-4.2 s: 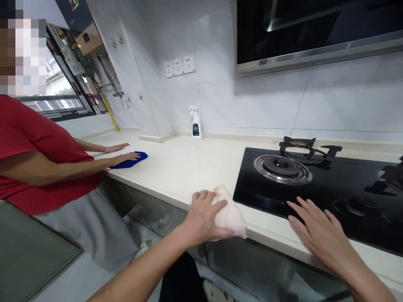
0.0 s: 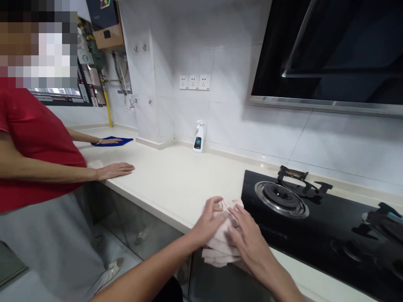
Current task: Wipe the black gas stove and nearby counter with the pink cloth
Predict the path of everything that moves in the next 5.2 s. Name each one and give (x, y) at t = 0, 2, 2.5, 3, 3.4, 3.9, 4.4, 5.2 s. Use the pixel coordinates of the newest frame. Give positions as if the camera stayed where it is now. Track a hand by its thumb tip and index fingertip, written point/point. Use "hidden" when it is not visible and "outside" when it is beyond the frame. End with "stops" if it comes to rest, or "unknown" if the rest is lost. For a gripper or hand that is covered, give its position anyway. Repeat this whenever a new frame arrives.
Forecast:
pink cloth: (223, 233) hidden (272, 239) (246, 231) (309, 237) (230, 245) (309, 276) (285, 228)
left hand: (224, 214)/(223, 202) (221, 192)/(221, 194) (222, 193)/(222, 195) (224, 206)/(224, 201) (231, 217)/(231, 212) (224, 205)/(226, 201) (229, 210)/(228, 208) (229, 215)/(227, 210)

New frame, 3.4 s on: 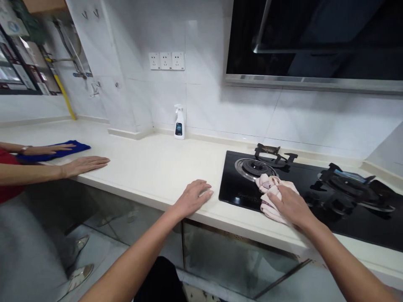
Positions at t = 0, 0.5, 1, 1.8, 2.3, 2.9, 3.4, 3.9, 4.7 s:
pink cloth: (277, 198) (212, 215) (276, 225) (259, 194) (276, 185) (255, 173) (242, 165) (257, 185) (273, 179)
left hand: (212, 192)/(212, 188) (205, 182)/(207, 180) (210, 186)/(210, 185) (210, 191)/(209, 188) stops
right hand: (269, 194)/(272, 191) (207, 223)/(206, 208) (273, 233)/(276, 222) (258, 198)/(257, 189) (277, 178)/(279, 178) unknown

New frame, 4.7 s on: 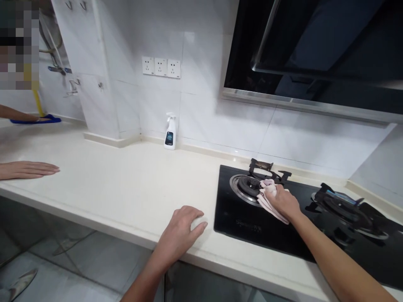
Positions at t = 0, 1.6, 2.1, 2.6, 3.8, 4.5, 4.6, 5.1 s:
pink cloth: (271, 200) (247, 217) (264, 228) (264, 228) hidden (278, 196) (278, 200) (325, 244)
right hand: (265, 190)/(273, 190) (251, 217)/(242, 205) unknown

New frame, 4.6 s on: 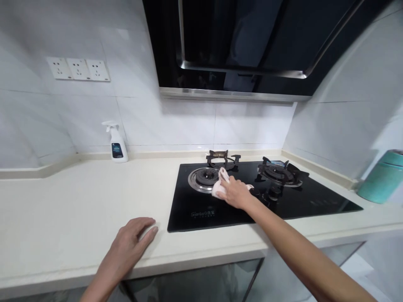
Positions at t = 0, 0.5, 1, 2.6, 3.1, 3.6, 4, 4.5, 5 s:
pink cloth: (225, 185) (258, 210) (273, 210) (305, 206) (342, 212) (255, 227) (171, 245) (183, 255) (160, 254)
left hand: (157, 228)/(155, 225) (156, 229)/(155, 223) (156, 229)/(155, 223) (156, 231)/(155, 224) (157, 231)/(155, 224) (157, 231)/(158, 225) (153, 231)/(154, 219) (203, 262)/(203, 219) (179, 248)/(176, 225)
right hand: (217, 193)/(220, 181) (254, 217)/(253, 210) (265, 205)/(264, 192) (300, 196)/(300, 191) (330, 197)/(346, 198) (251, 221)/(257, 218) (163, 240)/(171, 227) (226, 216)/(224, 214) (228, 229)/(225, 221)

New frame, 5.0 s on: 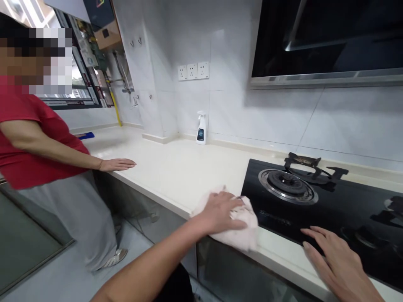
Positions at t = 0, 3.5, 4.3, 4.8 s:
pink cloth: (232, 221) (190, 208) (234, 234) (226, 221)
left hand: (247, 227)/(244, 207) (190, 210)/(188, 202) (210, 222)/(214, 213) (215, 189)/(214, 183)

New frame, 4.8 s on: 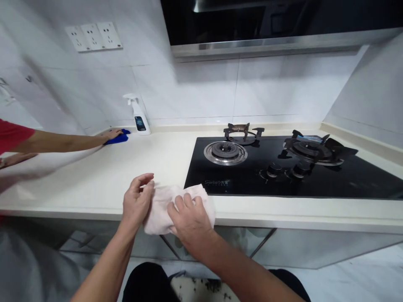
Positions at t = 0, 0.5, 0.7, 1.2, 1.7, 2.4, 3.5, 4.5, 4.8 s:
pink cloth: (173, 209) (250, 216) (299, 214) (290, 202) (371, 190) (228, 197) (197, 197) (333, 193) (393, 197)
left hand: (154, 184)/(154, 177) (175, 183)/(175, 183) (182, 186)/(183, 184) (191, 192)/(189, 186) (195, 198)/(195, 186) (200, 202)/(198, 189) (186, 188)/(184, 174) (196, 196)/(194, 185) (196, 195)/(194, 184)
right hand: (171, 221)/(170, 206) (257, 229)/(256, 213) (304, 226)/(306, 210) (282, 201)/(282, 191) (363, 172)/(368, 173) (218, 189)/(219, 182) (179, 188)/(182, 177) (335, 185)/(334, 175) (401, 190)/outside

